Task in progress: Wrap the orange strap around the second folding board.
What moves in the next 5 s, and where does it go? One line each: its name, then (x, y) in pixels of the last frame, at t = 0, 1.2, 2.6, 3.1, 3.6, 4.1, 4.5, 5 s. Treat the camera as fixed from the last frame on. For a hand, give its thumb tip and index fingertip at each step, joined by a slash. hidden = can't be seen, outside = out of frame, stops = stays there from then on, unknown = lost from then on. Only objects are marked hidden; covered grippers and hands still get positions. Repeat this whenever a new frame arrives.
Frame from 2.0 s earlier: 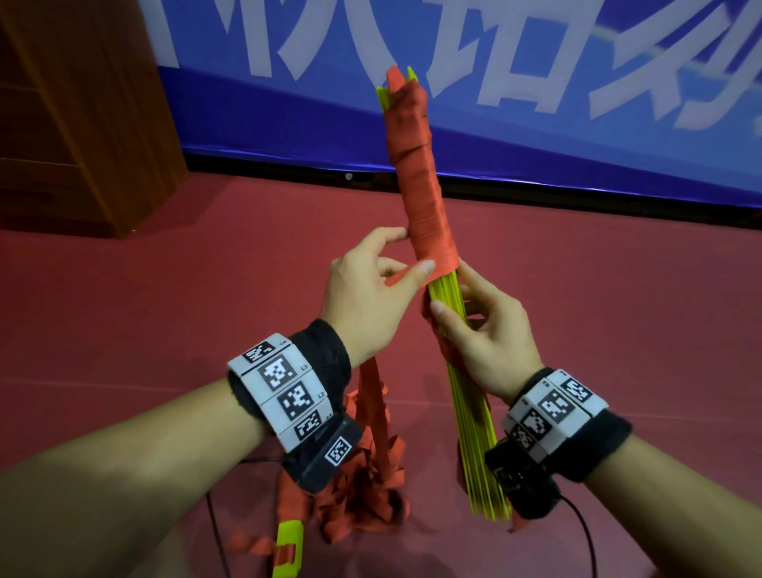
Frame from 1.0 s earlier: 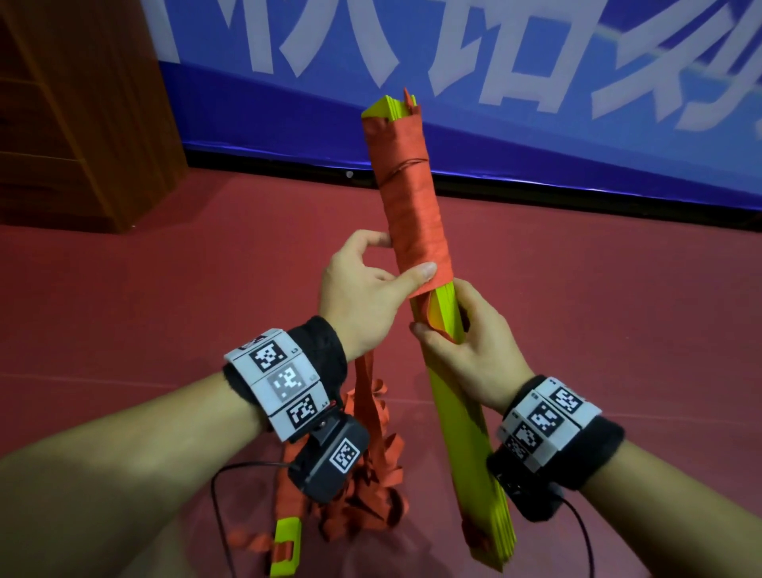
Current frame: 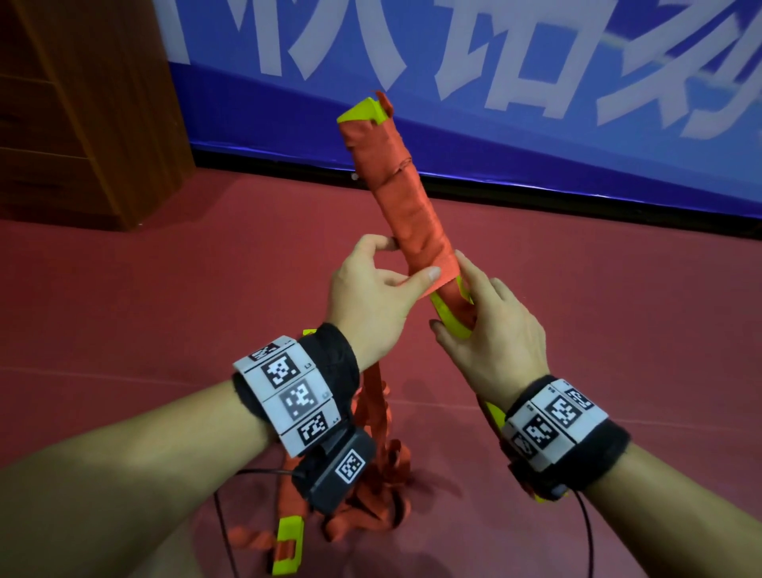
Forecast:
long orange strap: (421, 238) (425, 248) (405, 250) (412, 242) (424, 241) (427, 244) (429, 242) (424, 238)
left hand: (437, 264)/(403, 246) (431, 275)/(419, 254) (426, 274)/(404, 257) (424, 265)/(407, 249) (420, 265)/(400, 238) (433, 268)/(400, 245) (440, 272)/(407, 244) (432, 263)/(405, 236)
right hand: (434, 326)/(457, 251) (438, 334)/(439, 280) (442, 316)/(453, 271) (444, 310)/(449, 272) (447, 306)/(444, 280) (430, 337)/(461, 274) (433, 323)/(455, 286) (437, 314)/(439, 278)

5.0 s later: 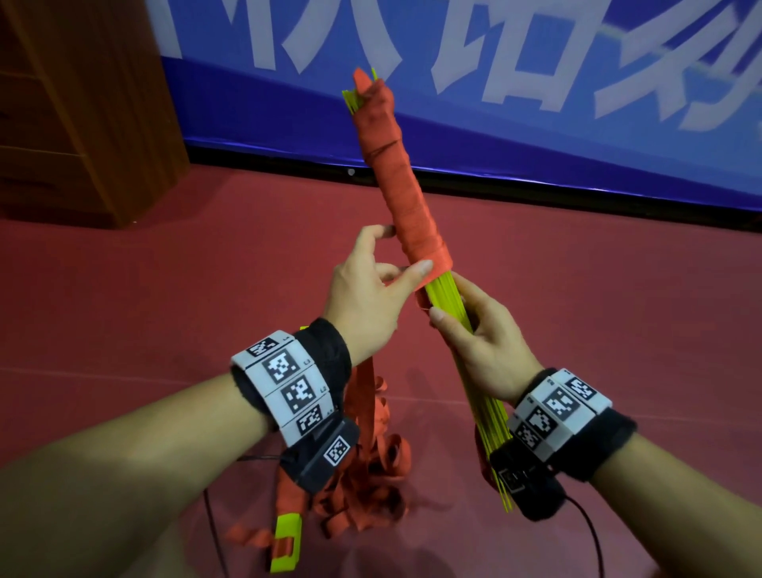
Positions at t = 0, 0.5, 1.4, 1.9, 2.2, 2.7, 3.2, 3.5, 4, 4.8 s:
yellow-green folding board: (443, 293) (440, 303) (440, 295) (436, 307) (435, 314) (429, 296) (436, 298) (448, 293) (455, 273) (450, 281)
long orange strap: (418, 232) (414, 239) (418, 235) (416, 241) (409, 245) (398, 231) (399, 234) (410, 233) (421, 222) (421, 224)
left hand: (427, 258)/(399, 231) (424, 259)/(391, 241) (423, 267)/(398, 238) (424, 269)/(407, 256) (426, 268)/(400, 258) (423, 241)/(389, 242) (430, 242)/(392, 246) (436, 262)/(400, 253) (429, 249)/(407, 240) (422, 250)/(394, 236)
right hand: (433, 310)/(434, 274) (413, 331)/(422, 288) (432, 310)/(437, 277) (428, 311)/(427, 292) (408, 340)/(427, 290) (410, 328)/(447, 266) (425, 330)/(443, 272) (441, 324)/(448, 271) (450, 296)/(457, 253) (458, 283)/(454, 257)

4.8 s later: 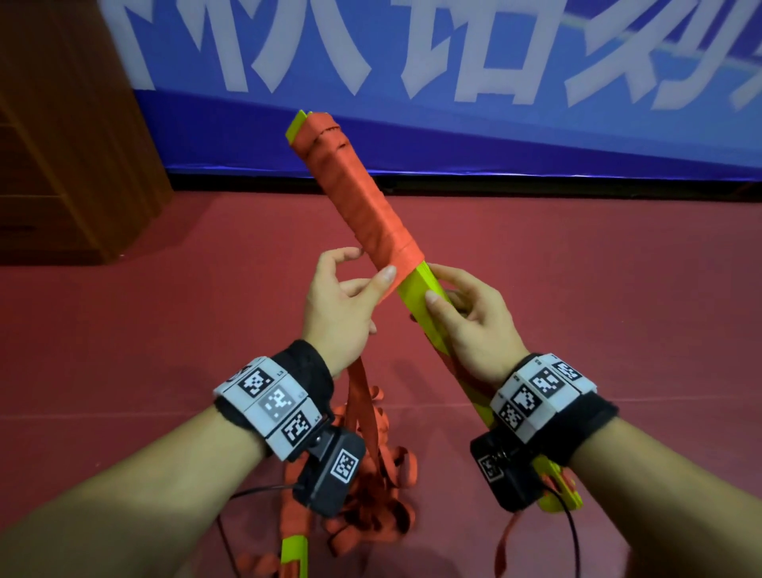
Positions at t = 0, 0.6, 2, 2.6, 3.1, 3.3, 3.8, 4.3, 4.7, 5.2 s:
long orange strap: (386, 238) (383, 247) (387, 230) (384, 239) (373, 244) (372, 248) (382, 244) (381, 239) (394, 231) (384, 239)
left hand: (389, 264)/(361, 252) (391, 275)/(377, 270) (385, 264)/(371, 241) (390, 267)/(375, 251) (401, 265)/(362, 273) (402, 267)/(360, 280) (400, 272)/(368, 270) (395, 272)/(373, 264) (396, 266)/(371, 253) (389, 267)/(380, 262)
right hand: (428, 294)/(423, 268) (399, 320)/(412, 279) (412, 305)/(427, 252) (387, 331)/(401, 276) (385, 344)/(416, 286) (394, 342)/(422, 297) (409, 327)/(435, 280) (418, 308)/(435, 269) (417, 304)/(430, 269) (411, 312)/(416, 278)

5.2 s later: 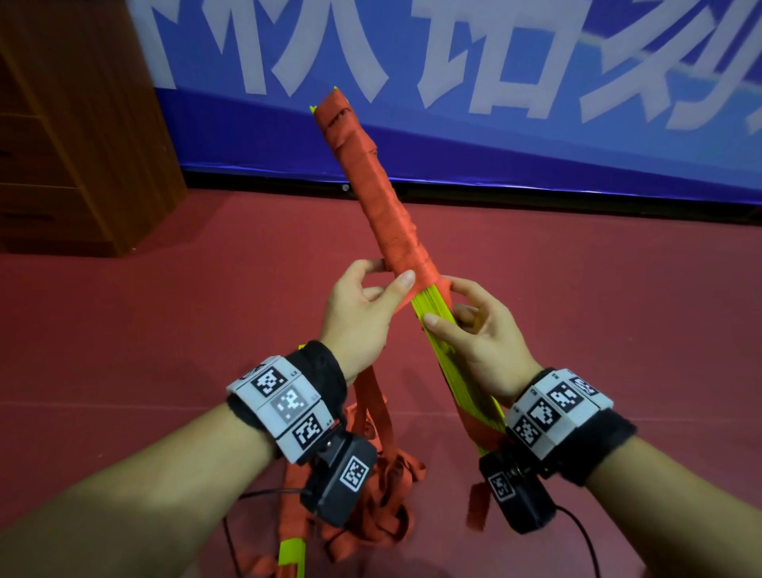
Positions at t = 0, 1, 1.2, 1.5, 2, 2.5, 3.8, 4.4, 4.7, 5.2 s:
yellow-green folding board: (430, 303) (438, 305) (447, 300) (450, 299) (445, 304) (444, 308) (449, 304) (454, 294) (448, 296) (441, 312)
long orange strap: (402, 244) (403, 251) (414, 250) (417, 249) (419, 248) (419, 249) (410, 248) (415, 247) (410, 250) (400, 264)
left hand: (406, 272)/(397, 266) (419, 278)/(392, 278) (415, 280)/(397, 273) (422, 279)/(408, 267) (432, 281)/(411, 273) (428, 285)/(410, 277) (434, 285)/(403, 282) (425, 278)/(405, 271) (422, 277)/(405, 269) (421, 290)/(408, 292)
right hand: (426, 318)/(432, 284) (425, 317)/(429, 288) (436, 308)/(437, 281) (447, 300)/(438, 272) (451, 294)/(431, 283) (446, 295)/(431, 291) (430, 330)/(448, 270) (440, 307)/(445, 278) (438, 309)/(439, 285) (415, 344)/(434, 302)

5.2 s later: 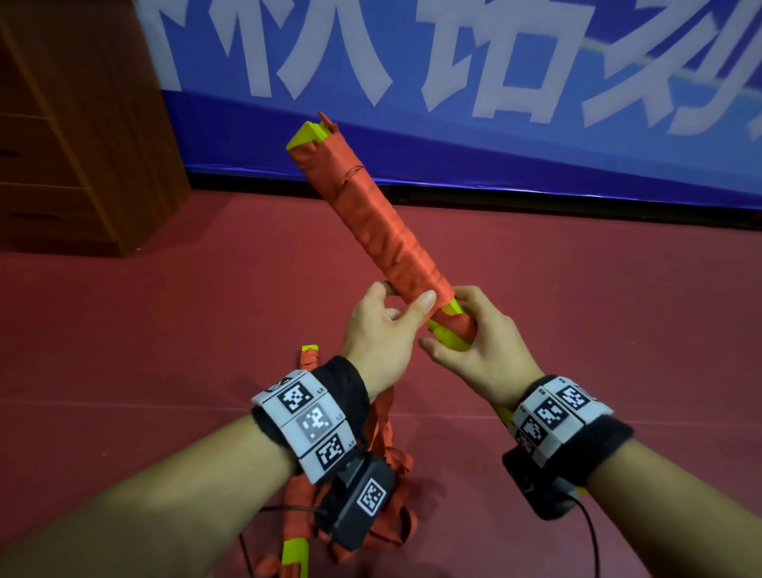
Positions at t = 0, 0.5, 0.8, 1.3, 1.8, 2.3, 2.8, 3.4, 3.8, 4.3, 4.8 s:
yellow-green folding board: (448, 312) (444, 319) (447, 315) (446, 304) (440, 304) (445, 292) (439, 303) (434, 310) (444, 318) (451, 307) (448, 300)
long orange strap: (407, 265) (404, 265) (403, 258) (398, 249) (393, 253) (399, 247) (405, 251) (399, 256) (401, 269) (406, 260) (410, 246)
left hand: (428, 291)/(415, 293) (432, 282)/(402, 297) (438, 275)/(403, 292) (436, 266)/(398, 280) (429, 272)/(389, 288) (413, 277)/(399, 278) (421, 278)/(397, 283) (415, 276)/(399, 278) (426, 283)/(397, 289) (428, 285)/(400, 278) (423, 274)/(398, 266)
right hand: (421, 344)/(440, 302) (426, 345)/(449, 285) (430, 336)/(458, 285) (433, 324)/(454, 264) (429, 326)/(448, 260) (441, 310)/(450, 271) (447, 303)/(447, 282) (439, 307)/(436, 293) (426, 352)/(447, 285) (434, 331)/(449, 281) (439, 317)/(446, 265)

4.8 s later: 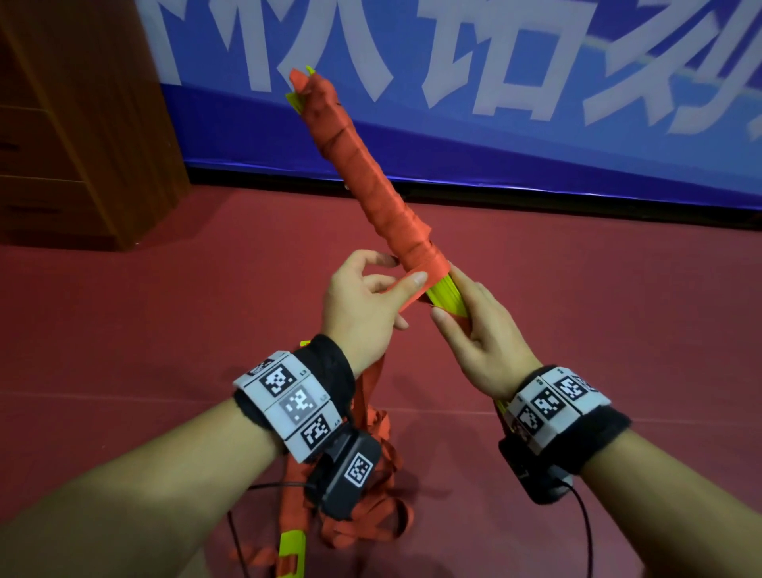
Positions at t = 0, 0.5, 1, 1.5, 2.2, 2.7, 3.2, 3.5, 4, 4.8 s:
yellow-green folding board: (445, 294) (446, 300) (448, 297) (446, 298) (446, 315) (448, 318) (452, 308) (446, 304) (452, 298) (448, 319)
long orange strap: (408, 241) (410, 248) (410, 252) (416, 242) (417, 255) (411, 260) (413, 254) (411, 250) (419, 246) (412, 261)
left hand: (420, 269)/(396, 261) (426, 274)/(403, 262) (434, 280)/(403, 271) (427, 276)/(402, 264) (434, 283)/(406, 272) (444, 282)/(398, 284) (437, 288)/(404, 278) (430, 284)/(399, 275) (429, 270)/(396, 267) (446, 283)/(411, 293)
right hand: (437, 312)/(444, 260) (422, 325)/(432, 275) (435, 315)/(442, 291) (443, 302)/(443, 286) (414, 332)/(440, 294) (425, 332)/(460, 290) (435, 322)/(452, 283) (434, 316)/(447, 276) (442, 304)/(445, 275) (416, 346)/(446, 297)

